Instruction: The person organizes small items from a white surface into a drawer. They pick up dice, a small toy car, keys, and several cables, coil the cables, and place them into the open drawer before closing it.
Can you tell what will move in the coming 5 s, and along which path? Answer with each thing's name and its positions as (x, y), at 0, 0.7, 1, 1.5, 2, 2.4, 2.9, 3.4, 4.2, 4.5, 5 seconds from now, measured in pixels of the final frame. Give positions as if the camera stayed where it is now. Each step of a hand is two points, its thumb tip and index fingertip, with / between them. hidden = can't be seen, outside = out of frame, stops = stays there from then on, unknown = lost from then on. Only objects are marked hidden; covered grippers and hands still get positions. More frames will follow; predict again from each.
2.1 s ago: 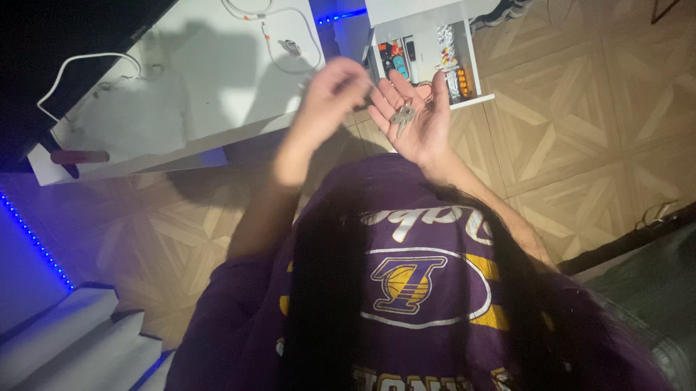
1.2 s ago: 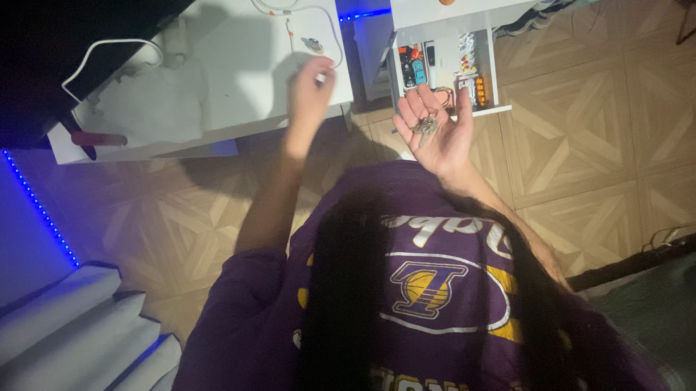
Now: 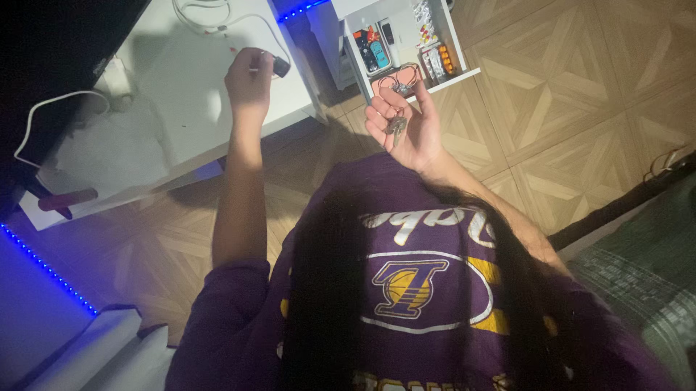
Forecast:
bunch of metal keys: (397, 126) (409, 126) (418, 132) (407, 137) hidden hidden hidden (375, 131) (369, 102) (364, 92) (361, 93)
small brass padlock: (278, 67) (343, 102) (366, 122) (385, 138) (390, 138) (388, 137) hidden hidden (367, 101) (362, 92) (359, 93)
left hand: (267, 54)/(269, 57) (337, 72)/(355, 71) (361, 100)/(383, 103) (386, 123)/(396, 126) (387, 117)/(404, 122) (384, 122)/(402, 123) (374, 121)/(391, 119) (363, 118)/(379, 121) (356, 93)/(373, 93) (350, 82)/(367, 82) (348, 83)/(363, 83)
right hand: (422, 83)/(385, 91) (432, 89)/(402, 94) (442, 102)/(415, 107) (418, 125)/(413, 116) (399, 135)/(392, 118) (395, 131)/(392, 116) (376, 137)/(374, 123) (406, 95)/(404, 87) (387, 79)/(390, 80) (365, 84)/(385, 69) (364, 89)/(387, 70)

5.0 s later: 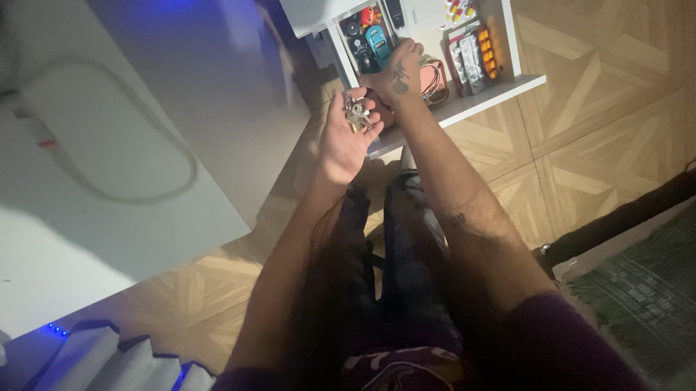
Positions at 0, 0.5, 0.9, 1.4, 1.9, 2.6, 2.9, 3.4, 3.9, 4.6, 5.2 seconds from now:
bunch of metal keys: (357, 112) (349, 112) (347, 114) (344, 113) (345, 116) (339, 117) (338, 111) (358, 53) (355, 32) hidden hidden
small brass padlock: (355, 124) (346, 124) (343, 125) (342, 125) (343, 127) (337, 129) (336, 122) hidden hidden hidden hidden
small tray of toy cars: (368, 40) (369, 52) (374, 50) (369, 47) (369, 45) (367, 44) (379, 47) (421, 52) (426, 54) (397, 57) (361, 51)
left hand: (336, 95)/(361, 94) (325, 95)/(352, 93) (322, 97)/(350, 94) (323, 96)/(350, 94) (326, 97)/(350, 95) (317, 100)/(342, 98) (326, 92)/(343, 90) (363, 59)/(357, 25) (347, 38)/(347, 21) (350, 68)/(352, 44) (353, 91)/(346, 29)
right hand: (362, 78)/(400, 47) (371, 91)/(399, 61) (386, 77)/(385, 84) (380, 64)/(382, 75) (385, 61)/(393, 75) (386, 54)/(391, 39) (397, 65)/(403, 44) (437, 75)/(444, 51) (438, 74)/(444, 53) (412, 76)/(417, 52) (370, 53)/(375, 37)

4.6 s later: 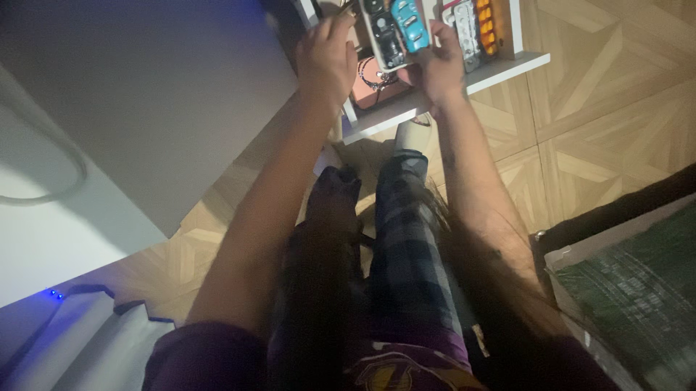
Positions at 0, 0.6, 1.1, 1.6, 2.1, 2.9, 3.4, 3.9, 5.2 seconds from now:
small tray of toy cars: (397, 29) (361, 24) (358, 20) (357, 26) (356, 22) (346, 8) (346, 16) (347, 25) outside
left hand: (347, 44)/(349, 16) (350, 69)/outside (350, 58)/outside (348, 67)/outside (354, 65)/outside (350, 73)/(334, 23) unknown
right hand: (415, 54)/(421, 26) (370, 28)/(376, 9) (371, 38)/(376, 1) (368, 57)/(377, 25) (365, 54)/(379, 18) (369, 66)/(356, 6) (381, 87)/(373, 35) (373, 95)/(366, 53) (393, 234)/(387, 202)

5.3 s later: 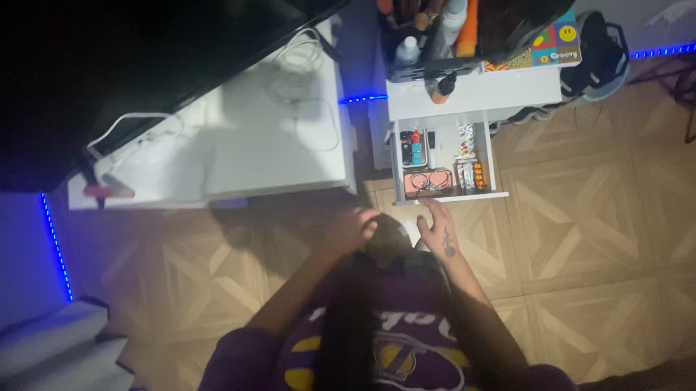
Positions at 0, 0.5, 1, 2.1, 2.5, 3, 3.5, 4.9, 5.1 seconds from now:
white cable with orange-trimmed plugs: (315, 125) (315, 125) (315, 125) (171, 83) (273, 87) (321, 186) (386, 161) (403, 180) (431, 195)
left hand: (374, 224)/(376, 212) (279, 223)/(279, 209) (272, 182)/(272, 169) (146, 127)/(151, 126) (199, 111)/(220, 98) (259, 124)/(293, 123) (384, 109)/(416, 115) (439, 164)/(472, 157) (432, 155)/(441, 148)
right hand: (420, 219)/(421, 201) (379, 223)/(375, 204) (382, 225)/(382, 209) (390, 223)/(387, 208) (369, 195)/(377, 155) (367, 287)/(356, 237) (358, 276)/(369, 248) (409, 247)/(396, 241) (461, 277)/(451, 262)

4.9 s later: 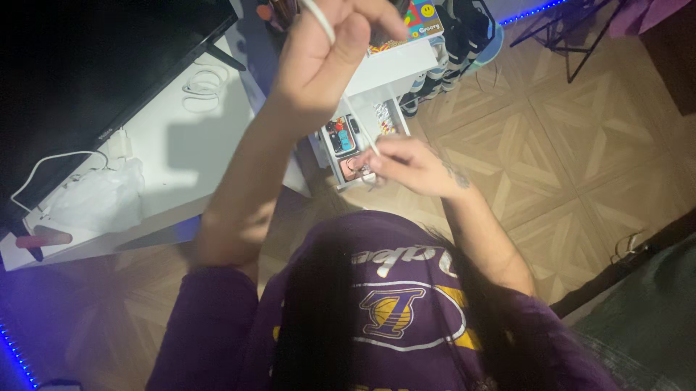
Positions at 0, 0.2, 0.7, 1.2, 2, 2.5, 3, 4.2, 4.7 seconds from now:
white cable with orange-trimmed plugs: (353, 112) (381, 123) (406, 94) (365, 131) (309, 100) (407, 125) (313, 112) (348, 148) (365, 127)
left hand: (360, 39)/(385, 42) (364, 68)/(372, 66) (386, 117)/(390, 153) unknown
right hand: (374, 164)/(363, 166) (419, 170)/(409, 163) (419, 92)/(420, 94) (399, 168)/(403, 179) (380, 148)/(377, 160) (434, 118)/(435, 124) (372, 150)/(378, 163) (367, 155)/(354, 161) (379, 145)/(368, 146)

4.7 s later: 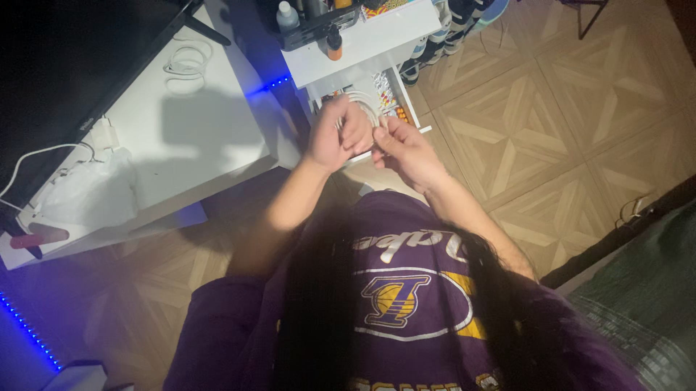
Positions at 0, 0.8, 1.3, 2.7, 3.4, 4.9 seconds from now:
white cable with orange-trimmed plugs: (364, 111) (381, 123) (377, 117) (381, 117) stops
left hand: (339, 93)/(342, 134) (367, 97)/(381, 94) (371, 95)/(377, 90) (377, 97)/(380, 90) (369, 107)/(374, 102) (372, 105)/(376, 102)
right hand: (380, 129)/(369, 131) (405, 109)/(404, 101) (400, 102)/(386, 100) (406, 100)/(403, 98) (398, 125)/(415, 97) (406, 118)/(413, 103)

